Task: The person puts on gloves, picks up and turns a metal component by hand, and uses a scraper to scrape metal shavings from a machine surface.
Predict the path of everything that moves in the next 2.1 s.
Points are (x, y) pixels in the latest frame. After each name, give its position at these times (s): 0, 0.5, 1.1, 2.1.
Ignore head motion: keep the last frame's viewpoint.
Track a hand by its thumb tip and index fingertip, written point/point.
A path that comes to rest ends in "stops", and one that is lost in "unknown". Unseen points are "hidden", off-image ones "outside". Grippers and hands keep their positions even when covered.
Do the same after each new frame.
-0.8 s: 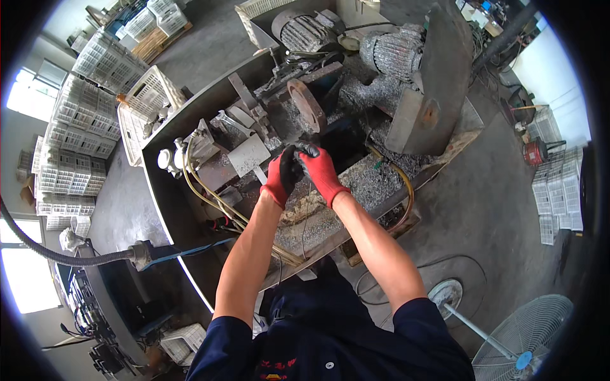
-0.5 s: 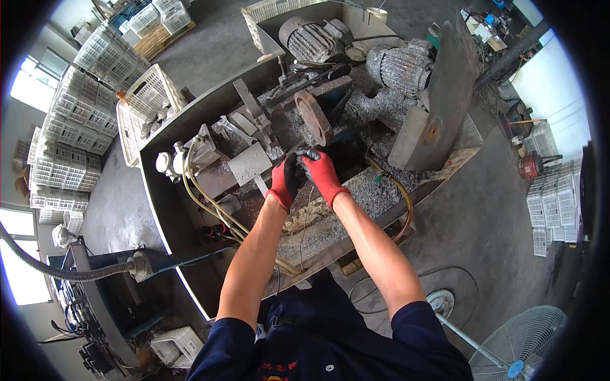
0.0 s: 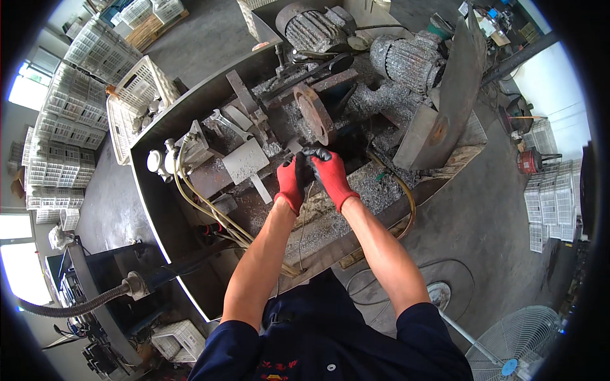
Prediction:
small metal component: (309, 152) (306, 155) (296, 154) (286, 150)
left hand: (300, 153)/(305, 159) (295, 149)/(301, 158) (288, 157)/(293, 162) (298, 149)/(299, 150)
right hand: (311, 157)/(306, 154) (305, 159)/(302, 154) (294, 160)/(298, 149) (346, 217)/(354, 200)

